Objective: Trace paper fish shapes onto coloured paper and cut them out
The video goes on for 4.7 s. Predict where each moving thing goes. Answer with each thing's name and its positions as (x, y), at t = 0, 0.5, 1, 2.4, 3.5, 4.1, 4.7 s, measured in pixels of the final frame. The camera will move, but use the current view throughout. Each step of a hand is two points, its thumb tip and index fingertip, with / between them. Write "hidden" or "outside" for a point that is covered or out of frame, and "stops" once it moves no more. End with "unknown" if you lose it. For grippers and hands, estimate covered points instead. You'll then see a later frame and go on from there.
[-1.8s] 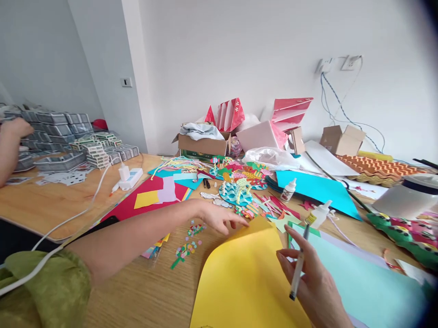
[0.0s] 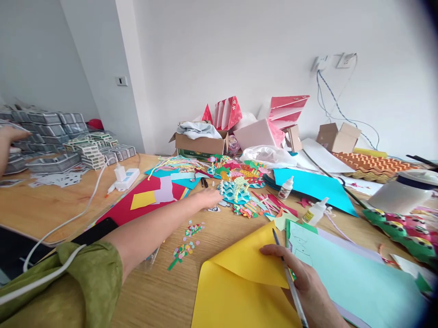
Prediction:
left hand: (218, 207)/(218, 202) (219, 206)/(220, 201) (220, 204)/(220, 200) (221, 202)/(220, 199) (211, 211)/(209, 208) (209, 213)/(209, 208) (208, 216)/(215, 211)

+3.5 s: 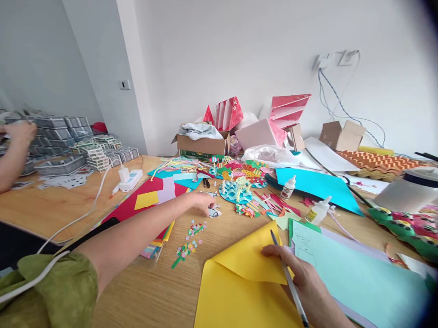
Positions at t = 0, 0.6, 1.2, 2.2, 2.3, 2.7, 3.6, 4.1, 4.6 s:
clear ballpoint pen: (288, 277) (288, 277) (287, 277) (285, 273) (285, 272) (284, 270) (287, 277) (285, 239) (282, 266)
yellow sheet with fish outlines: (242, 283) (242, 284) (242, 284) (242, 281) (242, 281) (242, 280) (242, 282) (245, 283) (247, 290)
grey paper fish template: hidden hidden hidden (216, 203) (216, 203) (216, 203) (217, 199) (222, 204) (243, 267)
white patterned paper fish: (214, 211) (214, 211) (215, 211) (208, 193) (209, 193) hidden hidden hidden (208, 195)
left hand: (213, 211)/(211, 208) (212, 212)/(211, 207) (210, 216)/(217, 210) (214, 192)/(215, 189) (214, 192)/(215, 188) (222, 206)/(223, 203) (222, 201)/(222, 199) (229, 200)/(227, 203) (247, 238)/(242, 243)
right hand: (275, 275)/(263, 254) (276, 275)/(263, 255) (274, 274)/(263, 255) (270, 274)/(262, 255) (268, 274)/(263, 255) (269, 274)/(261, 256) (273, 274)/(262, 255) (265, 235)/(262, 218) (249, 249)/(256, 244)

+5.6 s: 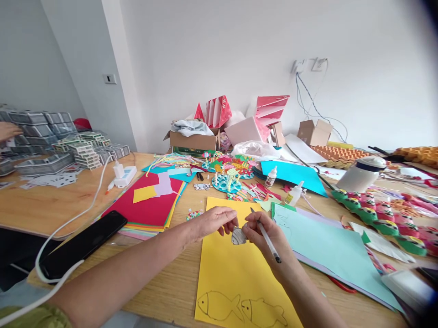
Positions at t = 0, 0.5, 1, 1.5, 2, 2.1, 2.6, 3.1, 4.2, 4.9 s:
clear ballpoint pen: (266, 236) (267, 238) outside outside outside outside outside outside outside outside
grey paper fish template: (239, 236) (236, 241) (311, 313) (303, 325) (300, 323) (299, 323) (302, 314) (301, 313) (292, 320) (289, 316)
left hand: (238, 215)/(236, 230) (237, 232)/(234, 235) outside/(270, 311) outside outside outside outside (245, 317)/(262, 285) outside/(267, 313) outside
right hand: (244, 227)/(248, 222) (242, 230)/(247, 224) (320, 295)/(325, 295) (311, 313)/(313, 309) outside/(314, 316) outside/(308, 318) (308, 327)/(298, 314) (306, 326)/(292, 305) (311, 327)/(294, 305) outside/(282, 304)

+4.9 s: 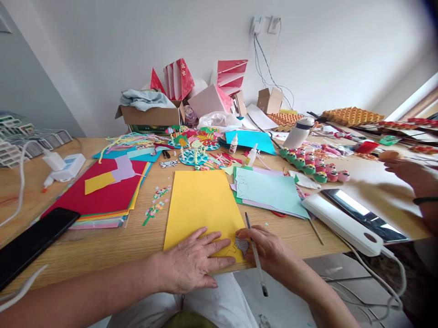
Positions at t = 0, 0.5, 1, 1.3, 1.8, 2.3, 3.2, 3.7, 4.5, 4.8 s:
clear ballpoint pen: (256, 254) (256, 255) (272, 255) (267, 258) (267, 254) (267, 253) (250, 235) (230, 216) (201, 189) (204, 194)
grey paper fish template: (242, 245) (242, 244) (243, 245) (242, 244) (243, 244) (242, 244) (244, 241) (214, 216) (174, 182) (170, 180)
left hand: (219, 291)/(236, 262) (216, 291)/(234, 262) (216, 292)/(234, 262) (217, 291)/(233, 262) (216, 290)/(233, 262) (199, 224)/(212, 211) (201, 216)/(211, 217) (205, 212)/(208, 207) (174, 181)/(173, 178) (167, 181)/(164, 178)
right hand: (253, 251)/(238, 240) (255, 252)/(239, 240) (257, 245)/(249, 237) (256, 246)/(247, 242) (257, 245)/(249, 241) (254, 244)/(247, 238) (253, 248)/(239, 234) unknown

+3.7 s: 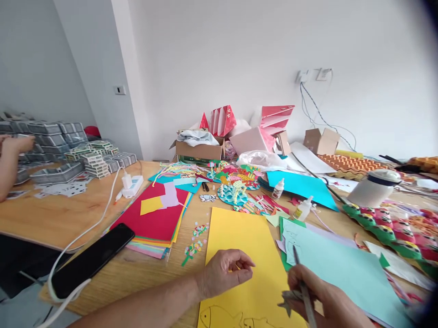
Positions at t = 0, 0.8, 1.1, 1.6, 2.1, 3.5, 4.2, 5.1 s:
clear ballpoint pen: (284, 290) (245, 234) (250, 240) (249, 243) (249, 244) (250, 234) (189, 209) (180, 200)
grey paper fish template: (260, 283) (217, 224) (211, 220) (214, 222) (209, 197) hidden hidden hidden
left hand: (252, 277)/(255, 270) (217, 223)/(215, 219) (209, 221)/(206, 215) (212, 224)/(213, 225) (205, 204)/(210, 199) (253, 263)/(248, 260) (186, 222)/(192, 210) (176, 211)/(179, 206)

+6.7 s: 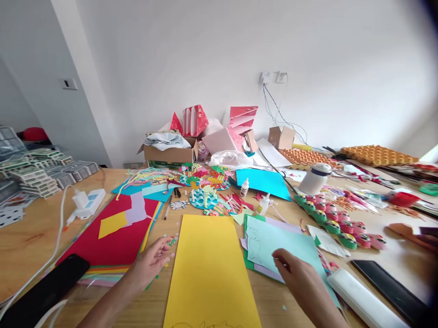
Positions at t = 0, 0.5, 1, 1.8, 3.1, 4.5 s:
left hand: (170, 254)/(173, 242) (172, 276)/(173, 263) (178, 281)/(179, 272) (194, 286)/(195, 281) (265, 276)/(260, 261) (257, 254)/(252, 238)
right hand: (275, 258)/(271, 262) (313, 305)/(311, 309) (296, 292)/(288, 277) (290, 279)/(274, 263) (297, 291)/(293, 296) (292, 253)/(292, 262)

